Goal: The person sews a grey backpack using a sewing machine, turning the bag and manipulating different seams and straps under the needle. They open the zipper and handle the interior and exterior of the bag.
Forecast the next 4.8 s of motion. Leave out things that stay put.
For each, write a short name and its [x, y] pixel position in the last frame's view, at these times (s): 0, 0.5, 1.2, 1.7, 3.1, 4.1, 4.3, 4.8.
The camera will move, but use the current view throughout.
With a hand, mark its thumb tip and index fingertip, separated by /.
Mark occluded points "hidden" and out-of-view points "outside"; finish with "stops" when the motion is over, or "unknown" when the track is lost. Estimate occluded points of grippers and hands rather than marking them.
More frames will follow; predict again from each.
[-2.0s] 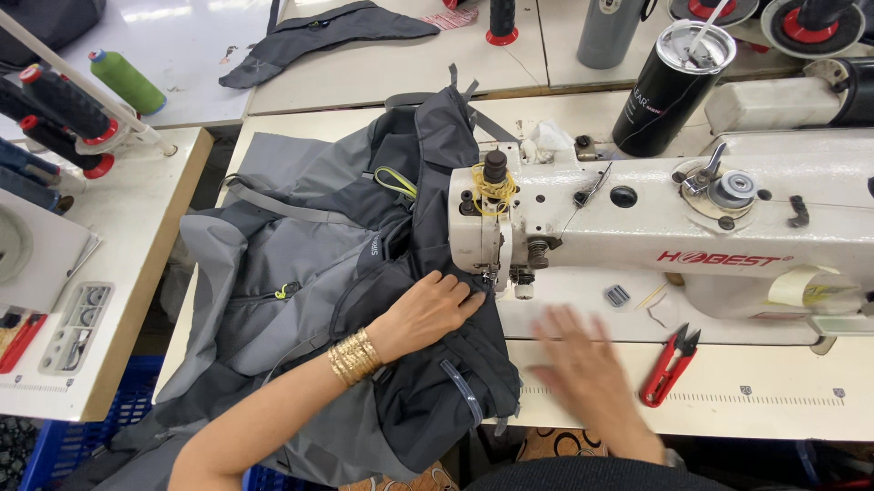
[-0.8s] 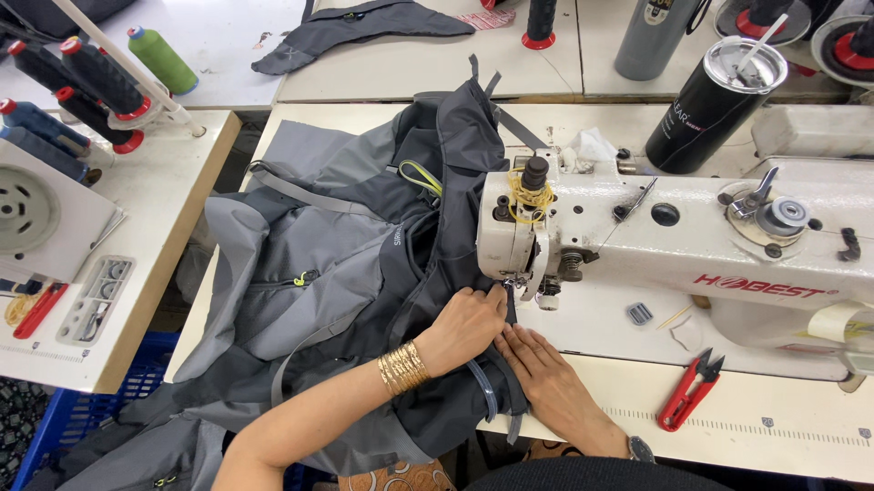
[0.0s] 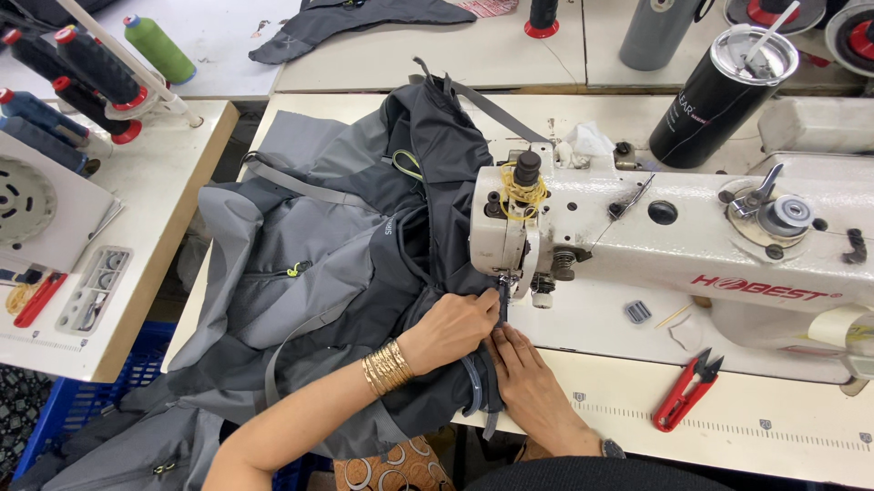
grey backpack: [358, 266] [355, 258] [366, 251] [373, 254] [357, 241] [364, 243] [366, 239] [356, 250]
left hand: [478, 318]/[485, 316] [482, 308]/[489, 297] [478, 311]/[497, 301] [493, 322]/[496, 308] [485, 297]/[481, 295] [484, 304]/[478, 305] [485, 311]/[489, 307] [481, 316]/[484, 320]
right hand: [507, 373]/[486, 336] [502, 361]/[484, 322] [804, 366]/[839, 372] [813, 366]/[873, 365] [525, 370]/[508, 339] [805, 367]/[838, 367] [795, 366]/[831, 369] [501, 380]/[494, 347]

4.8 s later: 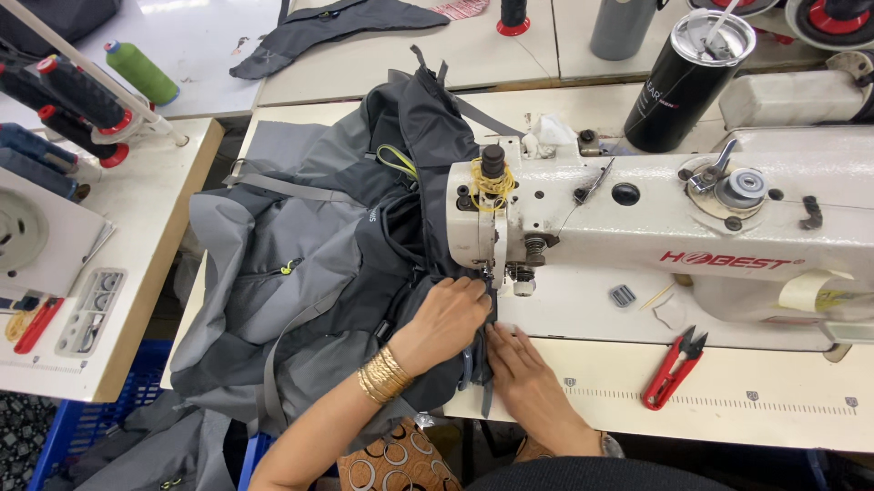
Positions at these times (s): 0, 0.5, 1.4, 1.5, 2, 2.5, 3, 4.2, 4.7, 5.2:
grey backpack: [347, 254] [343, 252] [330, 248] [332, 245] [316, 269] [321, 262] [331, 253] [339, 289] [339, 284] [341, 281]
left hand: [473, 310]/[476, 313] [486, 302]/[482, 303] [410, 340]/[386, 281] [424, 331]/[398, 286] [412, 346]/[405, 347] [432, 340]/[417, 334] [446, 318]/[435, 289] [447, 381]/[475, 349] [436, 370]/[458, 364] [439, 375]/[443, 367]
right hand: [497, 371]/[487, 339] [500, 365]/[483, 330] [499, 318]/[491, 292] [498, 323]/[491, 295] [472, 336]/[475, 306] [500, 309]/[498, 298] [490, 308]/[487, 301] [440, 408]/[442, 405] [423, 418]/[422, 415] [427, 424]/[428, 415]

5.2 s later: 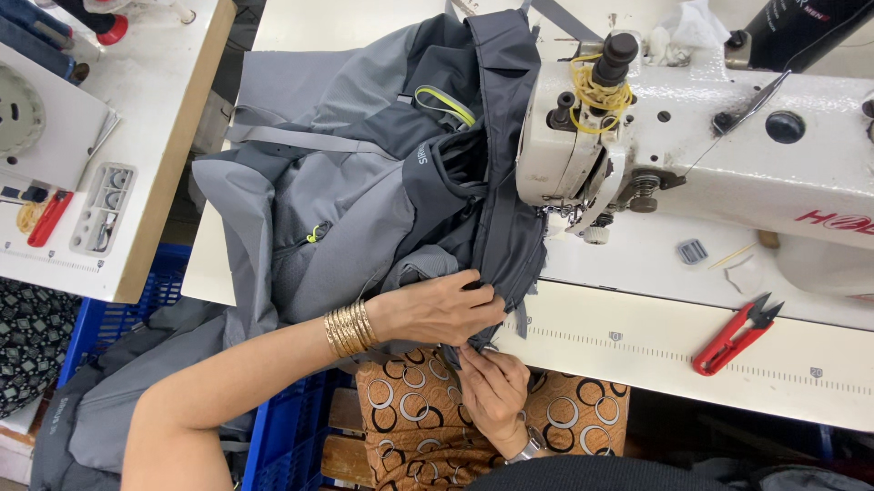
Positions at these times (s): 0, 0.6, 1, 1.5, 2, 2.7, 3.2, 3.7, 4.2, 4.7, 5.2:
left hand: [481, 316]/[485, 308] [492, 252]/[520, 231] [520, 252]/[527, 246] [516, 260]/[536, 239] [503, 248]/[537, 224] [495, 259]/[532, 242] [497, 248]/[526, 237] [506, 257]/[535, 241] [505, 252]/[534, 238] [503, 257]/[535, 231] [499, 252]/[535, 225]
right hand: [461, 363]/[462, 354] [538, 320]/[535, 273] [526, 299]/[528, 294] [534, 300]/[530, 294] [536, 289]/[527, 269] [536, 291]/[528, 281] [539, 291]/[524, 278] [534, 285]/[538, 284] [537, 283]/[538, 281] [555, 281]/[546, 271] [559, 282]/[546, 276]

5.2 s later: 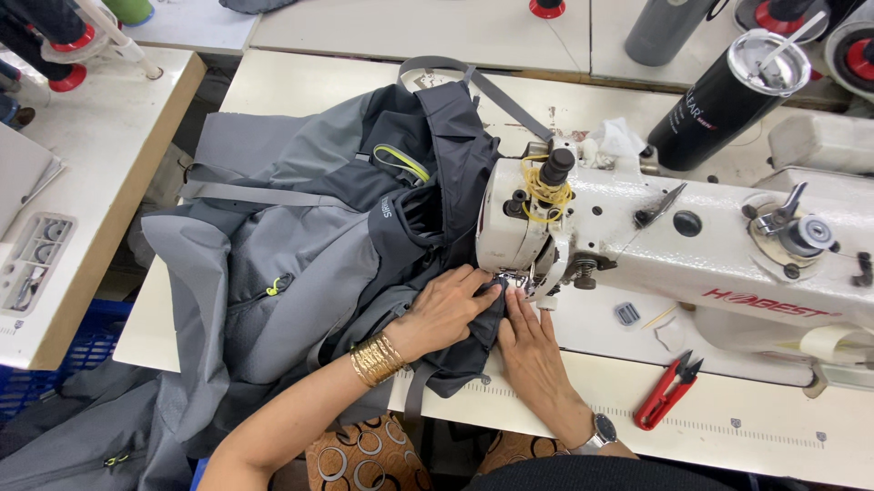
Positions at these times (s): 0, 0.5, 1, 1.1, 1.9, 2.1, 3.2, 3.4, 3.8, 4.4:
grey backpack: [341, 250] [338, 239] [344, 239] [341, 238] [343, 238] [345, 237] [339, 237] [339, 230] stops
left hand: [463, 312]/[497, 287] [456, 303]/[491, 291] [461, 307]/[494, 289] [460, 308]/[494, 293] [470, 299]/[494, 296] [461, 298]/[486, 283] [463, 309]/[490, 294] [459, 298]/[493, 282] [460, 287]/[487, 271] [452, 297]/[490, 280]
right hand: [519, 340]/[507, 334] [498, 343]/[490, 339] [786, 367]/[802, 372] [777, 365]/[795, 372] [736, 364]/[772, 359] [524, 372]/[528, 335] [480, 349]/[472, 351] [479, 336]/[476, 336] [468, 337]/[472, 326] [483, 339]/[472, 336]

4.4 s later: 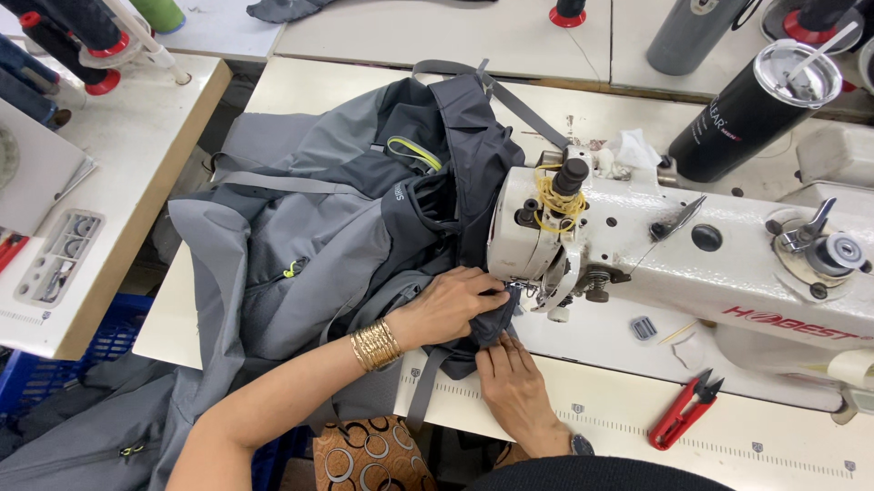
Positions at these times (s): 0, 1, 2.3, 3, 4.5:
left hand: [466, 311]/[504, 296] [476, 323]/[502, 311] [488, 317]/[505, 312] [441, 360]/[432, 323] [500, 303]/[496, 304]
right hand: [496, 356]/[484, 352] [484, 355]/[475, 348] [499, 348]/[485, 343] [487, 344]/[480, 333] [497, 364]/[491, 357]

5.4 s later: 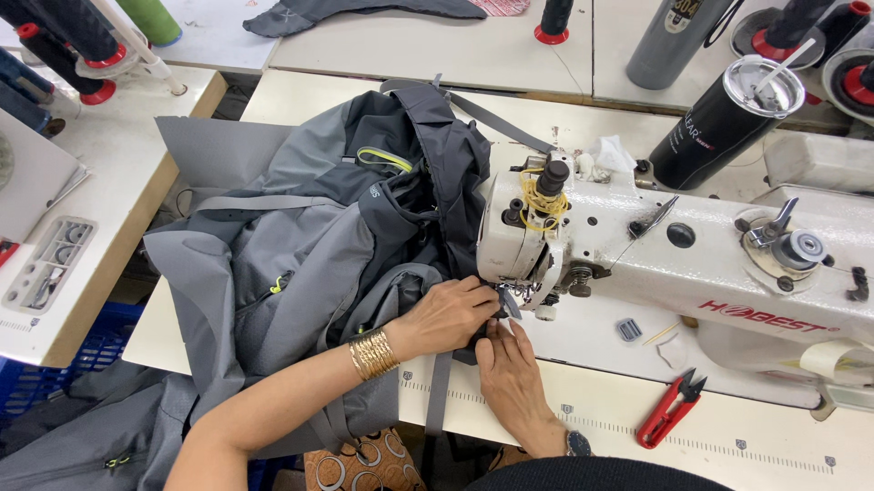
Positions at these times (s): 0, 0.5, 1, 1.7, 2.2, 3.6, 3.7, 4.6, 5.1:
left hand: [484, 309]/[493, 304] [477, 299]/[488, 296] [479, 302]/[495, 296] [489, 293]/[496, 286] [471, 305]/[493, 305] [488, 288]/[492, 283] [488, 286]/[493, 282] [478, 280]/[480, 285] [480, 301]/[494, 292]
right hand: [501, 348]/[485, 343] [513, 346]/[494, 342] [514, 350]/[498, 343] [515, 348]/[501, 345] [524, 340]/[511, 343] [513, 345]/[502, 338] [511, 339]/[499, 330] [519, 306]/[520, 314] [506, 328]/[495, 314]

